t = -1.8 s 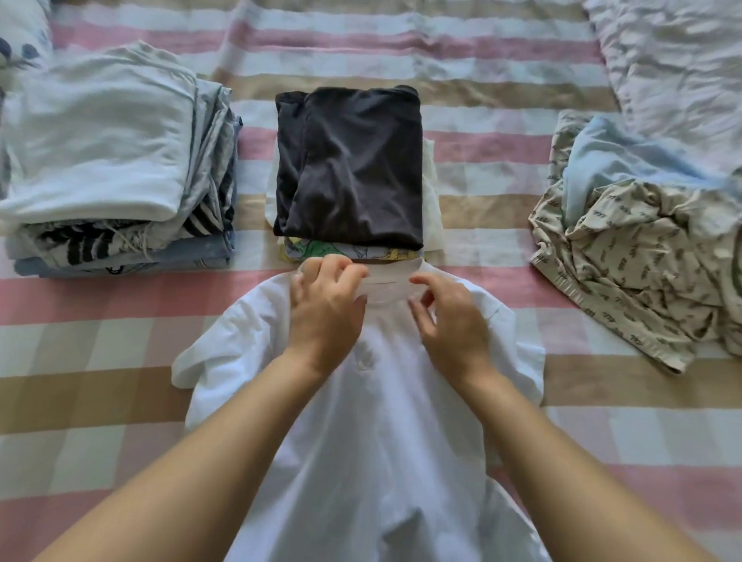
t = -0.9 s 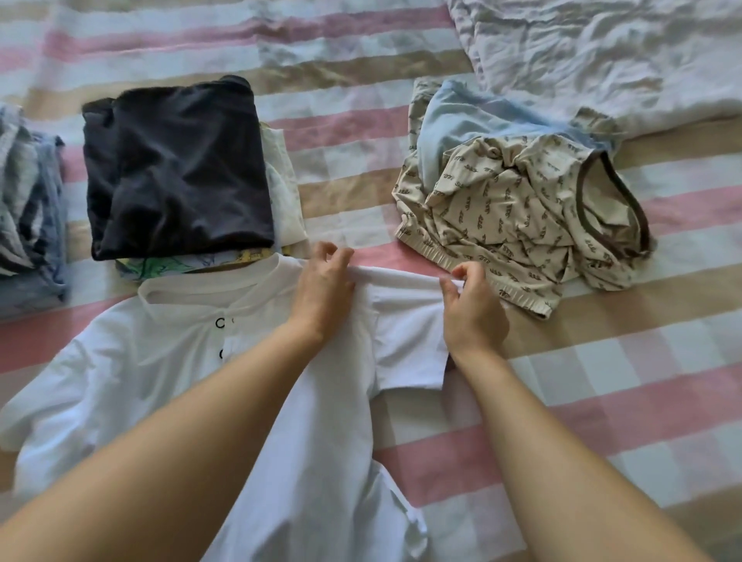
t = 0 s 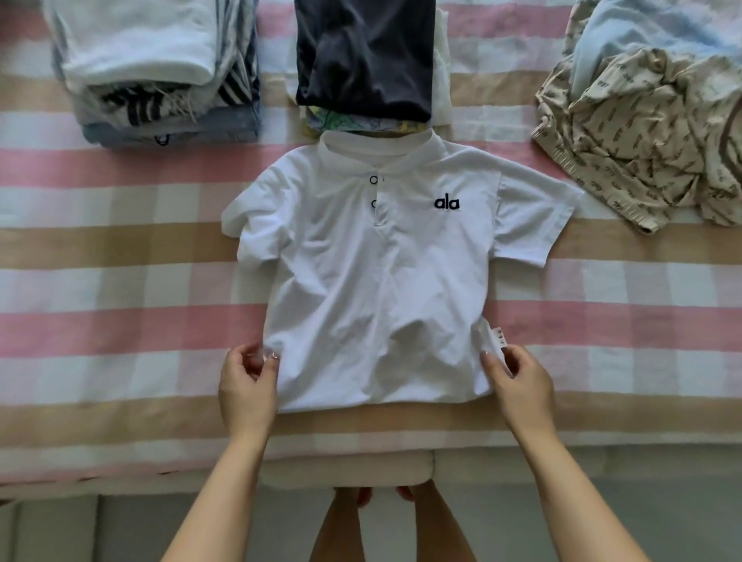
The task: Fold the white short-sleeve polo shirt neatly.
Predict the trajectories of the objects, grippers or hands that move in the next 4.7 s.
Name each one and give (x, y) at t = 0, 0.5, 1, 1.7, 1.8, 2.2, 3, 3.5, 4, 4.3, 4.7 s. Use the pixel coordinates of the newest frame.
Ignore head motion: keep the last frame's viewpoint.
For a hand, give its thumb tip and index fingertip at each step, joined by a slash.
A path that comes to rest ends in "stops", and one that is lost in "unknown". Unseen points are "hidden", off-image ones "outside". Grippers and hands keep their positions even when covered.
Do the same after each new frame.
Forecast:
white short-sleeve polo shirt: (378, 284) (388, 292) (384, 287) (365, 285) (371, 285) (373, 281) (381, 288) (380, 280) (354, 269) (373, 271) (379, 274)
left hand: (272, 353)/(262, 348) (251, 361)/(251, 383) (264, 331)/(256, 322) (208, 205)/(195, 198) (223, 206)/(192, 197) (198, 182)/(189, 187) (254, 339)/(246, 330) (214, 208)/(212, 217) (275, 186)/(262, 150) (269, 205)/(279, 170) (265, 156)/(264, 161)
right hand: (482, 351)/(484, 353) (534, 367)/(530, 378) (459, 332)/(456, 317) (330, 223)/(326, 215) (325, 190)/(327, 172) (313, 161)/(313, 148) (291, 426)/(269, 391) (272, 231)/(261, 203) (255, 155)/(269, 177) (310, 176)/(315, 150) (318, 151)/(319, 156)

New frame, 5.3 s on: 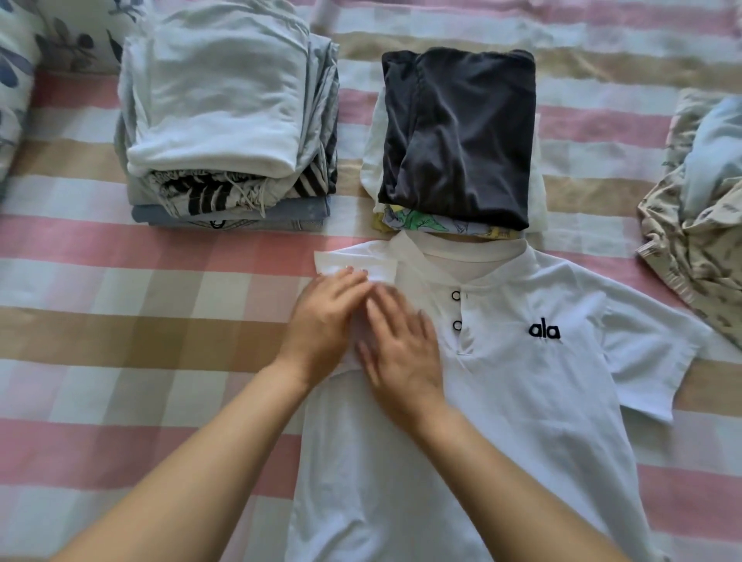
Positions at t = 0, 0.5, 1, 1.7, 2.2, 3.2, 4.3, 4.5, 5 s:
white short-sleeve polo shirt: (460, 411) (482, 431) (485, 417) (541, 420) (477, 412) (469, 431) (467, 428) (480, 427) (457, 333)
left hand: (354, 296)/(368, 276) (512, 321)/(518, 303) (656, 333)/(651, 311) (729, 320)/(681, 300) (525, 291)/(523, 300) (414, 532)/(410, 511) (310, 557)/(305, 548) (300, 479)/(300, 491) (316, 245)/(317, 272)
right hand: (363, 337)/(371, 300) (547, 336)/(549, 313) (667, 336)/(677, 345) (689, 348)/(679, 346) (558, 371)/(562, 330) outside/(563, 540) outside (694, 502)/(677, 507) (626, 260)/(606, 278)

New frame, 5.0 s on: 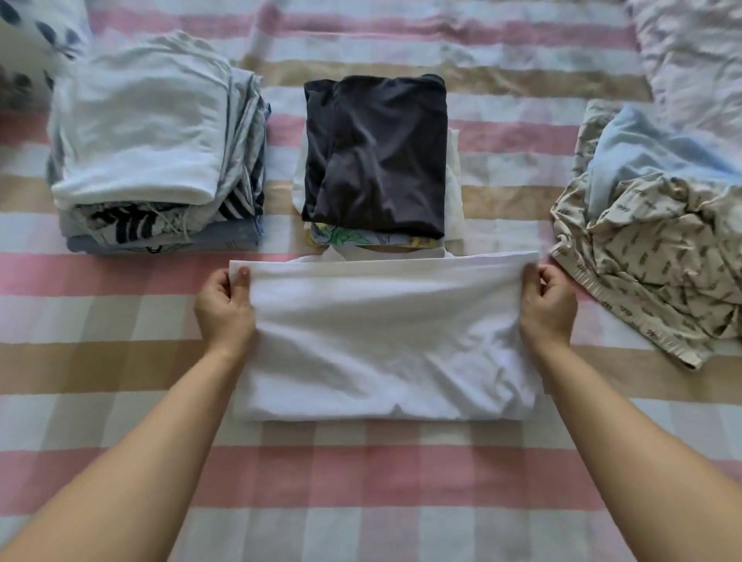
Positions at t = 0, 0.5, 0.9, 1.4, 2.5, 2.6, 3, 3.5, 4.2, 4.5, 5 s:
white short-sleeve polo shirt: (386, 338) (387, 333) (388, 335) (390, 395) (398, 463) (399, 464) (386, 468) (309, 464) (310, 456) (315, 456) (316, 463)
left hand: (244, 265)/(245, 290) (234, 378)/(235, 381) (245, 393)/(235, 405) (236, 459)/(213, 456) (552, 418)/(514, 388) (539, 400)/(510, 383) (490, 387)/(496, 381) (258, 399)/(258, 388) (362, 404)/(367, 359) (288, 428)/(263, 390) (268, 470)/(266, 471)
right hand: (532, 261)/(520, 278) (531, 373)/(533, 378) (541, 389)/(542, 405) (537, 455)/(539, 455) (539, 530)/(547, 544) (539, 533)/(553, 551) (500, 557)/outside outside (361, 428)/(390, 377) (372, 463)/(395, 427) (368, 477)/(366, 483)

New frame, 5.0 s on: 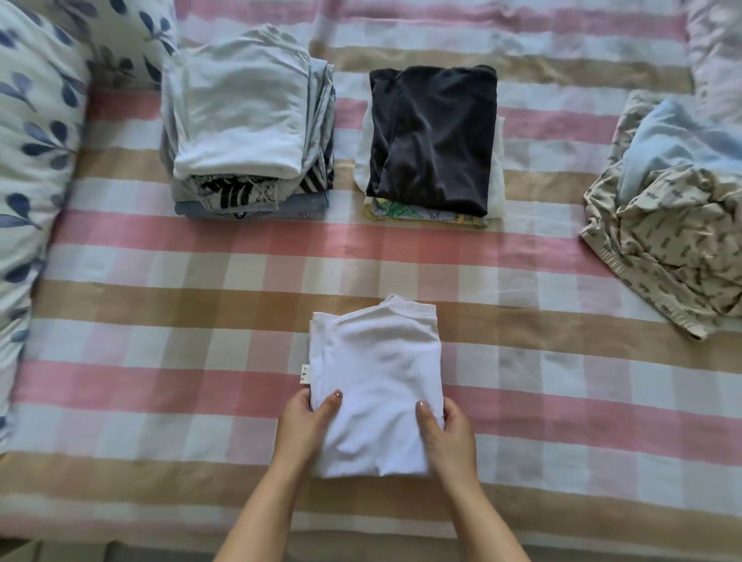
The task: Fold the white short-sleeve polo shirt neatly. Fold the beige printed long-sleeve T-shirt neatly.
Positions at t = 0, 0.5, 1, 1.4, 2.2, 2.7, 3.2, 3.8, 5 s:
white short-sleeve polo shirt: (376, 389) (444, 211) (430, 122) stops
beige printed long-sleeve T-shirt: (684, 238) (684, 238) (684, 238) (684, 238) (684, 238) (707, 252) (708, 247) (462, 408) (462, 386)
left hand: (337, 392)/(335, 394) (396, 193)/(390, 187) (397, 117)/(391, 117) (383, 171)/(374, 175) (676, 218)/(674, 218) outside (677, 198)/(680, 202) (383, 394)/(389, 400) (359, 330)/(357, 351)
right hand: (416, 403)/(414, 407) (504, 197)/(499, 197) (479, 124)/(474, 127) (474, 190)/(476, 187) (712, 244)/(708, 239) outside outside (464, 418)/(465, 420) (544, 314)/(541, 328)

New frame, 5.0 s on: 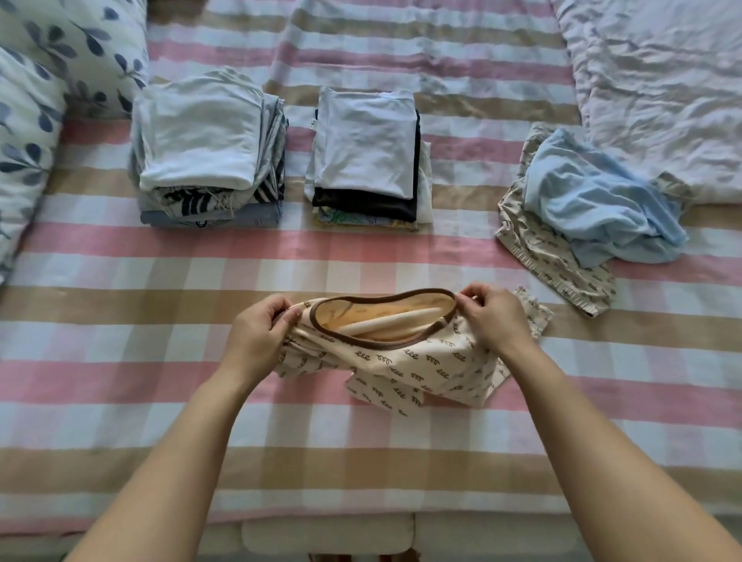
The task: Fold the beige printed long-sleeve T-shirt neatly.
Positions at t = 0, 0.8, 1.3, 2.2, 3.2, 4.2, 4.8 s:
beige printed long-sleeve T-shirt: (394, 359) (383, 383) (383, 383) (275, 275) (353, 400) (292, 378) hidden
left hand: (297, 306)/(295, 324) (335, 353)/(336, 353) (307, 345)/(315, 344) unknown
right hand: (452, 291)/(451, 303) (418, 357)/(425, 353) (454, 347)/(452, 340) outside (447, 354)/(444, 363) (701, 194)/outside unknown

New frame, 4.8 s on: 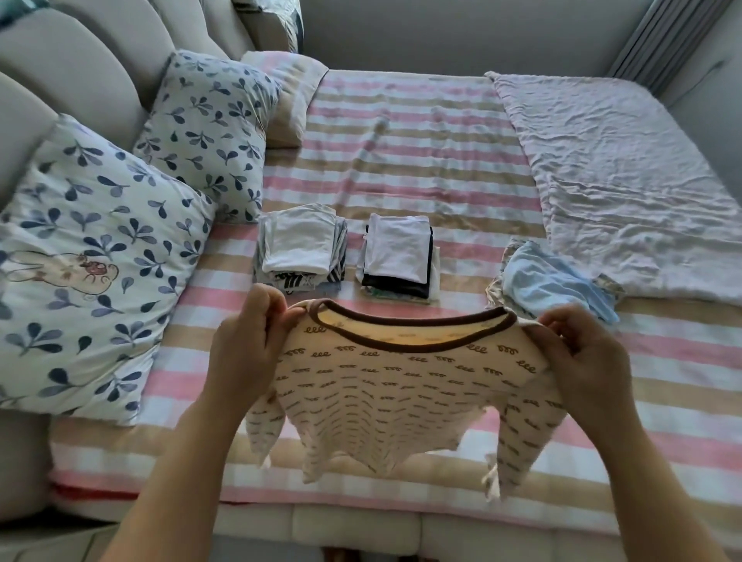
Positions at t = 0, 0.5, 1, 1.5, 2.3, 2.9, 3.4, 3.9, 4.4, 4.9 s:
beige printed long-sleeve T-shirt: (388, 400) (390, 389) (387, 380) (395, 381) (408, 385) (403, 375) (419, 367) (394, 375) (378, 394) (375, 392)
left hand: (306, 302)/(280, 310) (350, 316)/(338, 324) (360, 304)/(349, 307) (444, 358)/(445, 357) (484, 375)/(485, 372) (486, 364)/(495, 358) (491, 354)/(489, 353) (481, 352)/(482, 343) (307, 358)/(309, 352) (288, 376)/(285, 369)
right hand: (516, 324)/(532, 330) (448, 325)/(452, 331) (433, 312)/(441, 317) (486, 373)/(484, 373) (507, 409)/(511, 408) (542, 422)/(548, 422) (575, 414)/(581, 421) (550, 404)/(559, 402) (379, 362)/(376, 355) (314, 341)/(306, 330)

